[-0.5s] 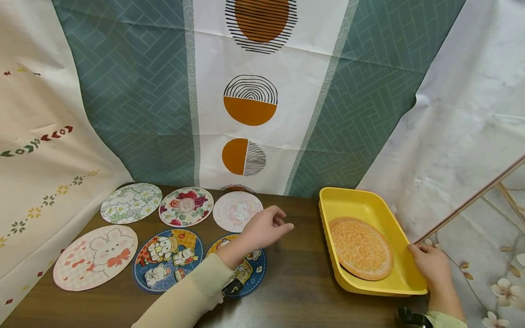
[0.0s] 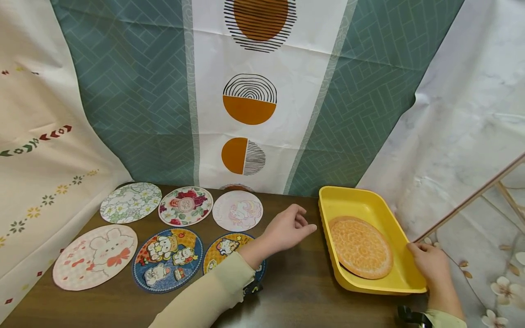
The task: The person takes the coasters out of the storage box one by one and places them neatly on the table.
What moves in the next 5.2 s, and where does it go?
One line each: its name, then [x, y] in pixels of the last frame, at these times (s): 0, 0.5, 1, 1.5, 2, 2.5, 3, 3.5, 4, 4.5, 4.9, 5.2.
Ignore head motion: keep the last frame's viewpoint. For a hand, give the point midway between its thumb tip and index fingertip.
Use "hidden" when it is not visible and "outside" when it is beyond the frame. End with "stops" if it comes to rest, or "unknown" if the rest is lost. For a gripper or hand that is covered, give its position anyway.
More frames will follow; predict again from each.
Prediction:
left hand: [309, 221] [326, 226] [341, 228] [352, 232] [358, 237] [356, 239] [355, 242] [355, 238] [350, 237] [351, 240] [349, 241] [349, 245]

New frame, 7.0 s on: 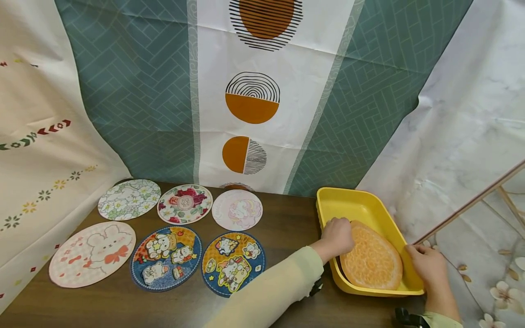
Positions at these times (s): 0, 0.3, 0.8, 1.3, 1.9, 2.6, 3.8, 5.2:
orange-slice patterned round coaster: [370, 255] [370, 254] [370, 254] [369, 252] [358, 245] [341, 231] [306, 219] [289, 227]
left hand: [346, 240] [350, 237] [354, 230] [352, 227] [339, 221] [318, 213] [280, 204] [265, 211]

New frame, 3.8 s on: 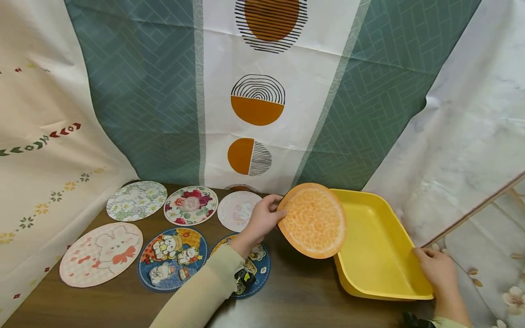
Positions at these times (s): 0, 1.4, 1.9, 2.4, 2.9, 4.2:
orange-slice patterned round coaster: [312, 220] [294, 229] [296, 234] [296, 238] stops
left hand: [285, 206] [270, 213] [272, 217] [268, 225] [266, 227] [264, 221]

